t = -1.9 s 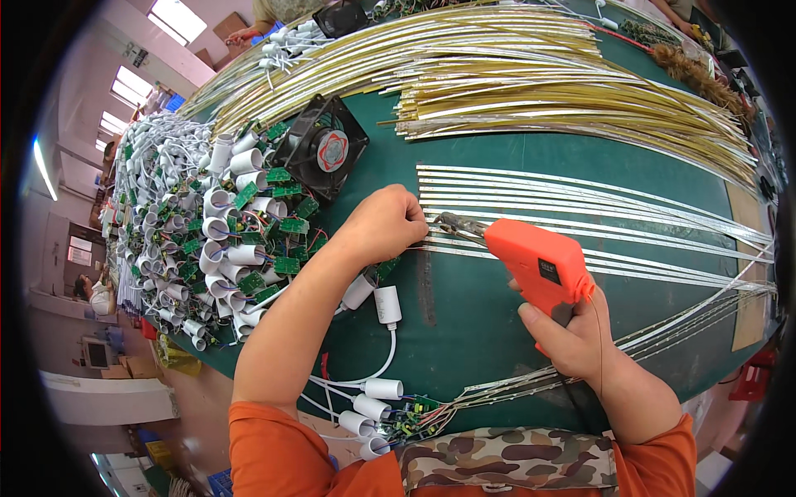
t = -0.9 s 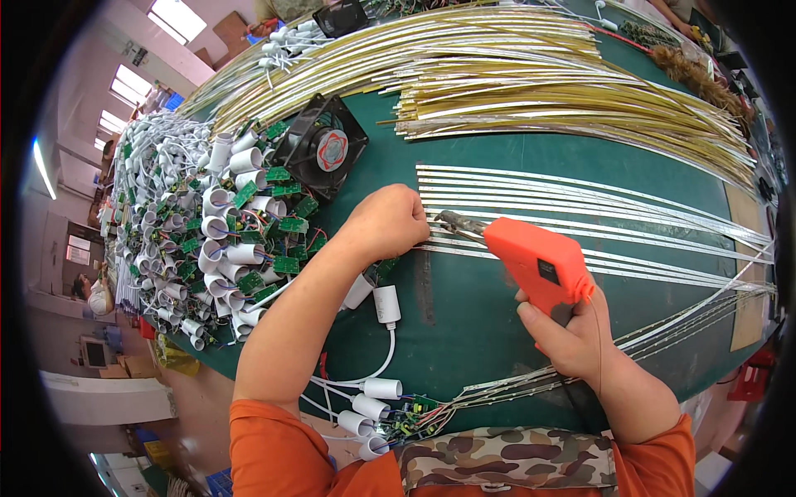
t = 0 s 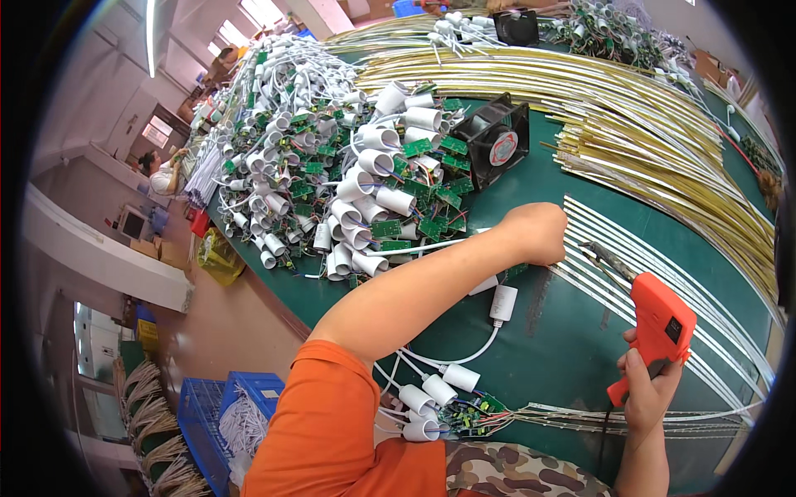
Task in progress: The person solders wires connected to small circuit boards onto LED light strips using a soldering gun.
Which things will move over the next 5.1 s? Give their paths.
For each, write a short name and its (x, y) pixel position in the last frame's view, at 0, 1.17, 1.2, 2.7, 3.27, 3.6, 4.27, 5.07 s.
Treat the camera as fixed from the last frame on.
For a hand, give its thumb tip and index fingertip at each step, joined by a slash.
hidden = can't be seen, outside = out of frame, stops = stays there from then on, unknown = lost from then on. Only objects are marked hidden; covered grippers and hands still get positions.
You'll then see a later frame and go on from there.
orange soldering gun: (659, 317) (682, 315) (678, 314) (674, 311) (663, 305) (643, 302) hidden (631, 300)
white cap with circuit board and cable: hidden (510, 287) (509, 285) (470, 230) hidden hidden hidden hidden
left hand: (547, 251)/(544, 252) (536, 264)/(559, 237) (547, 274)/(566, 251) (544, 201)/(536, 198) (545, 237)/(533, 230) (547, 244)/(533, 239) stops
right hand: (631, 356)/(645, 321) (657, 352)/(657, 322) (654, 351)/(653, 321) (631, 348)/(637, 335) (626, 346)/(635, 313) (621, 339)/(630, 304) unknown

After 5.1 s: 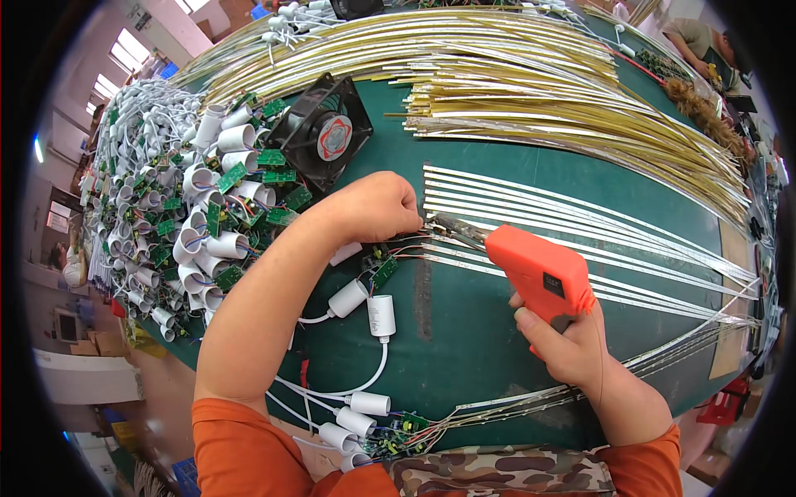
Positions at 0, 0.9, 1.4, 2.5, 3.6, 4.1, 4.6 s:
right hand: (524, 311)/(522, 278) (529, 319)/(530, 254) (531, 317)/(535, 248) (528, 314)/(529, 264) (518, 316)/(521, 264) (528, 311)/(526, 271) (527, 317)/(535, 262)

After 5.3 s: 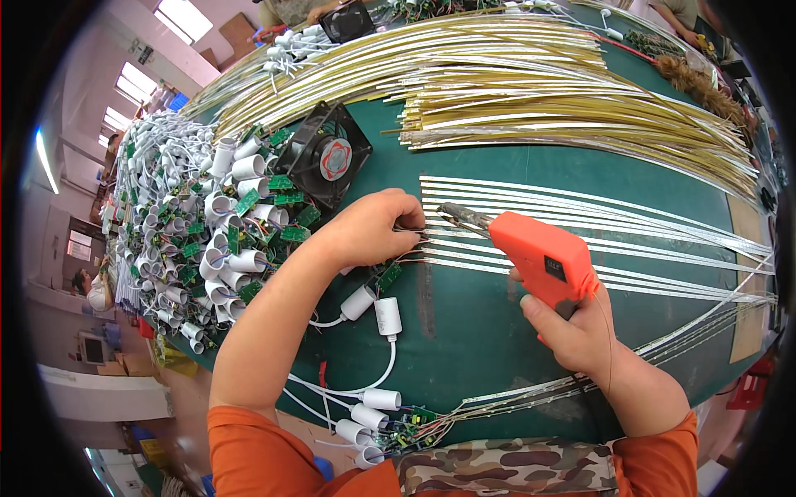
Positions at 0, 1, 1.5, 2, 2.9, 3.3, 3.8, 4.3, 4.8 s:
orange soldering gun: (540, 253) (524, 263) (519, 269) (524, 261) (546, 256) (578, 226) (550, 229) (509, 262) (513, 274)
white cap with circuit board and cable: hidden hidden hidden hidden (254, 262) (250, 280) (474, 318) (471, 332) (476, 336)
left hand: (408, 235)/(414, 228) (404, 239)/(418, 233) (404, 238)/(417, 233) (404, 238)/(416, 233) (246, 247)/(224, 235) (237, 239)/(250, 183) (492, 285)/(492, 227) (504, 294)/(495, 225) (501, 291)/(502, 229)
right hand: (524, 305)/(529, 255) (516, 310)/(522, 258) (513, 313)/(521, 259) (517, 310)/(523, 253) (535, 300)/(532, 255) (566, 266)/(554, 237) (497, 295)/(548, 194) (500, 303)/(553, 204) (501, 320)/(539, 216)

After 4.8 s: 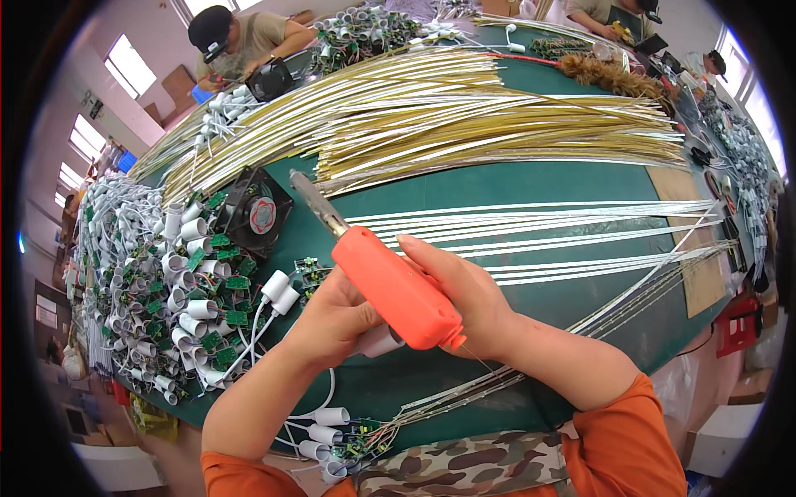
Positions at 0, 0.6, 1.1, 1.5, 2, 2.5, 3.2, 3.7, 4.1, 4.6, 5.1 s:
orange soldering gun: (396, 286) (406, 251) (433, 240) (447, 223) (474, 206) (447, 223) (503, 184) (453, 218) (431, 260) (420, 268) (417, 275)
white cap with circuit board and cable: (379, 342) (374, 322) (363, 324) (382, 326) (366, 337) (383, 301) (180, 277) (296, 307) (300, 319) stops
left hand: (392, 302)/(394, 253) (380, 333)/(385, 270) (365, 292)/(370, 251) (385, 296)/(387, 257) (392, 291)/(390, 289) (404, 304)/(394, 283) (180, 194)/(188, 177) (320, 257)/(320, 252) (330, 268)/(334, 262) stops
right hand: (402, 327)/(400, 235) (428, 300)/(396, 214) (397, 305)/(414, 229) (407, 285)/(411, 254) (424, 268)/(425, 228) (411, 282)/(413, 266) (449, 242)/(451, 224) (434, 269)/(433, 227) (429, 305)/(422, 270) (424, 313)/(416, 271) (421, 317)/(412, 270)

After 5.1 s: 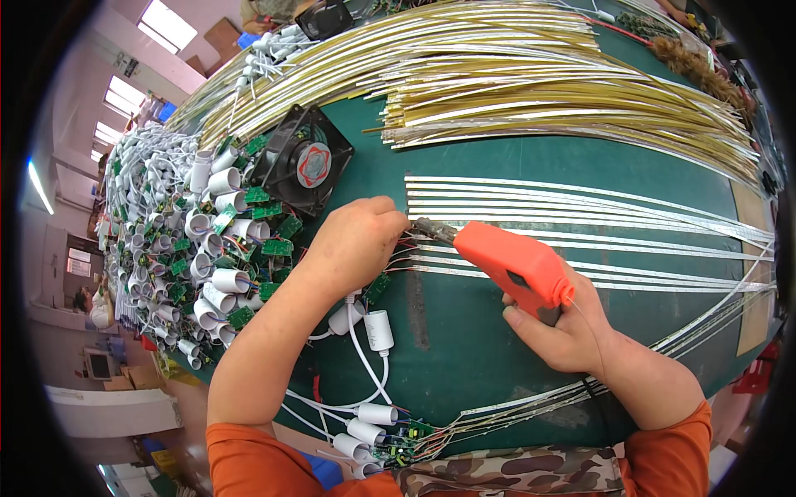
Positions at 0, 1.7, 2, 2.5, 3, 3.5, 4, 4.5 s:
orange soldering gun: (512, 263) (532, 242) (532, 239) (520, 250) (513, 251) (532, 243) stops
left hand: (391, 234)/(400, 228) (386, 229)/(380, 221) (387, 228)/(388, 222) (392, 230)/(401, 227) stops
right hand: (510, 317)/(508, 257) (526, 302)/(528, 242) (526, 300)/(527, 243) (516, 309)/(518, 252) (513, 309)/(513, 254) (523, 303)/(523, 252) (523, 305)/(525, 247) (524, 304)/(527, 246)

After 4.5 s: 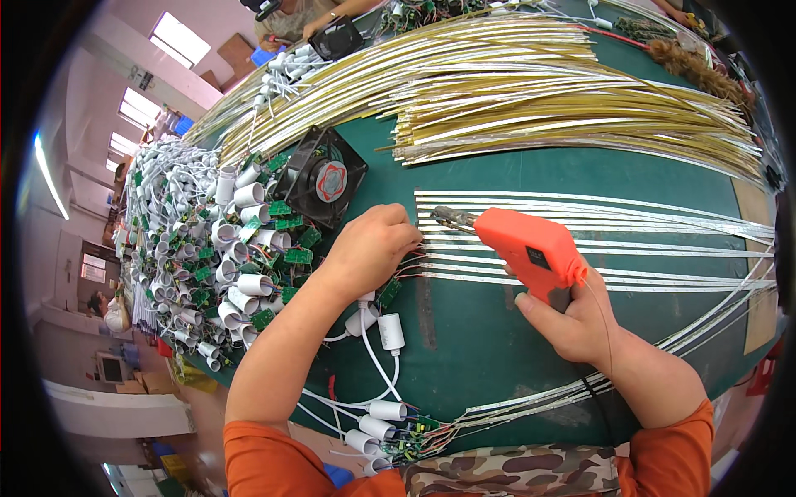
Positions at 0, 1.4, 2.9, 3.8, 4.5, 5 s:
orange soldering gun: (527, 248) (525, 253) (547, 243) (542, 240) (543, 237) (528, 240)
white cap with circuit board and cable: hidden hidden hidden (263, 286) (330, 237) (327, 237)
left hand: (412, 245)/(414, 238) (416, 240)/(414, 237) (285, 253)/(256, 260) (261, 262)/(258, 256) (406, 228)/(406, 223) (403, 231)/(404, 229)
right hand: (522, 305)/(524, 252) (520, 311)/(521, 260) (538, 296)/(533, 248) (534, 293)/(531, 239) (533, 293)/(537, 247) (527, 294)/(521, 247)

